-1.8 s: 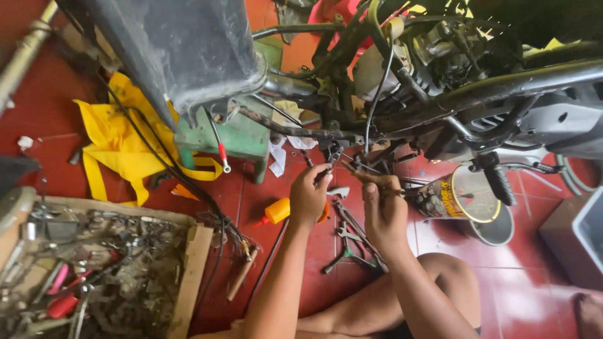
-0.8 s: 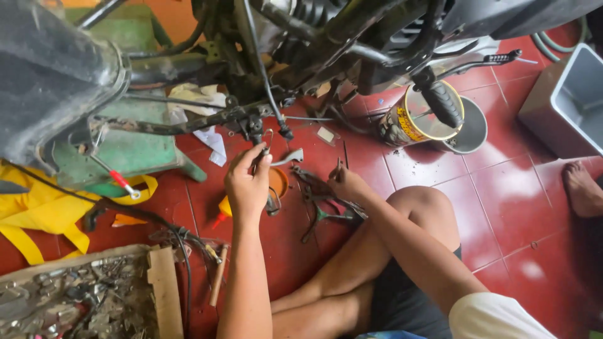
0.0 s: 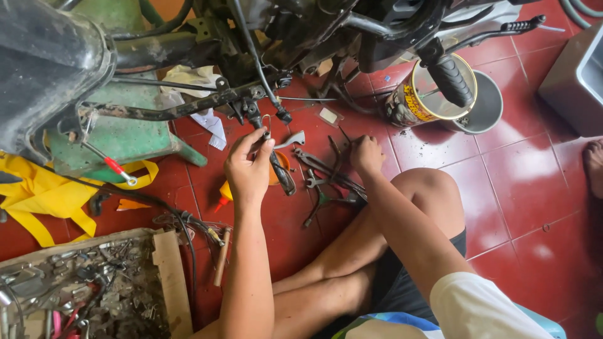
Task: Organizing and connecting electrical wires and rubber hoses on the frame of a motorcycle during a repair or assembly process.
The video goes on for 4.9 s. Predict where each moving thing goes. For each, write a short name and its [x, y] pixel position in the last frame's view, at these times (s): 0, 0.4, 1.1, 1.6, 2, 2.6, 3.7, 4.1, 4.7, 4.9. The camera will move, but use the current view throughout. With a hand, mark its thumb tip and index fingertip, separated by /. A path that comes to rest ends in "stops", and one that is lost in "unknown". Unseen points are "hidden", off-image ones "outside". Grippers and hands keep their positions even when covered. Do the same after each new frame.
small hooked metal spring: [266, 136] [266, 134] [264, 134] [262, 132] [265, 132] [257, 118] [264, 113] hidden hidden hidden
thin metal rod tool: [347, 137] [349, 130] [272, 123] [266, 116] [265, 112] [263, 112] [260, 106] hidden hidden hidden
black motorcycle side stand: [275, 159] [275, 159] [275, 159] [275, 159] [275, 159] [275, 159] [275, 159] [279, 145] [267, 110] [266, 110]
left hand: [271, 140]/[264, 130] [272, 140]/[264, 128] [271, 139]/[263, 127] [271, 139]/[265, 128] [272, 138]/[266, 127] [258, 127]/[257, 112] [267, 122]/[271, 113] [281, 138]/[269, 135] [327, 133]/[325, 129] [328, 136]/[329, 132]
right hand: [354, 144]/[359, 143] [353, 135]/[352, 135] [284, 133]/[280, 126] [275, 121]/[274, 120] [272, 119]/[280, 115] [277, 120]/[282, 118] [273, 118]/[280, 117] [273, 113]/[279, 111] [269, 110]/[273, 106] [271, 110]/[273, 106]

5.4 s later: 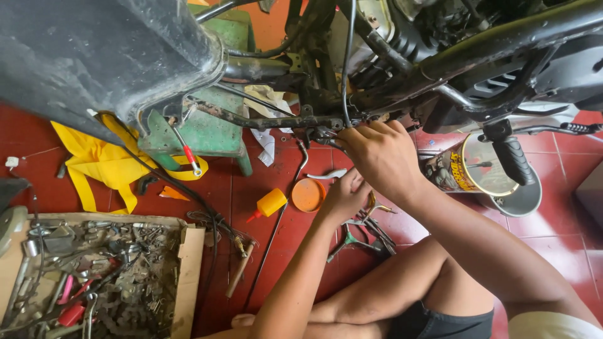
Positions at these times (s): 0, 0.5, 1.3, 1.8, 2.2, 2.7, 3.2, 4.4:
black motorcycle side stand: [332, 141] [322, 146] [320, 149] [315, 149] [322, 159] [343, 157] [347, 161] [317, 175]
left hand: [375, 181]/[376, 173] [382, 169]/[375, 153] [381, 165]/[372, 151] [378, 163]/[372, 145] [341, 162]/[340, 166] [330, 176]/[324, 176] [344, 194]/[326, 182] [320, 196]/[307, 186]
right hand: [340, 140]/[346, 140] [339, 132]/[345, 133] [342, 133]/[346, 128] [364, 139]/[366, 136] [386, 166]/[384, 153] [337, 157]/[338, 157] [321, 141]/[322, 140] [336, 172]/[333, 168]

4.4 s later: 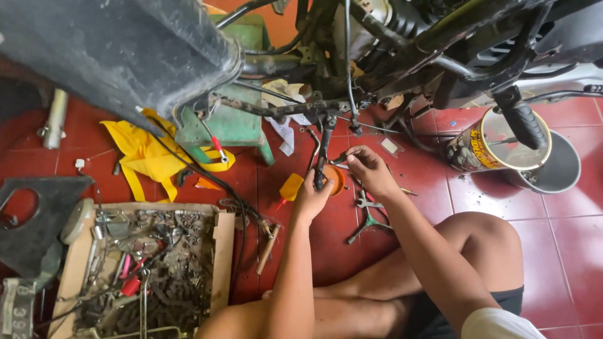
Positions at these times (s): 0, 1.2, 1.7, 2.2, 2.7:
small hooked metal spring: [339, 161] hidden [321, 146] stops
thin metal rod tool: hidden hidden [352, 125] [367, 151] [344, 155]
left hand: [334, 182]/[323, 174] [325, 160]/[323, 154] [328, 151]/[326, 147] stops
right hand: [349, 158]/[346, 155] [331, 138]/[340, 136] [350, 134]/[338, 131] [382, 151]/[359, 151] [358, 157]/[356, 152]

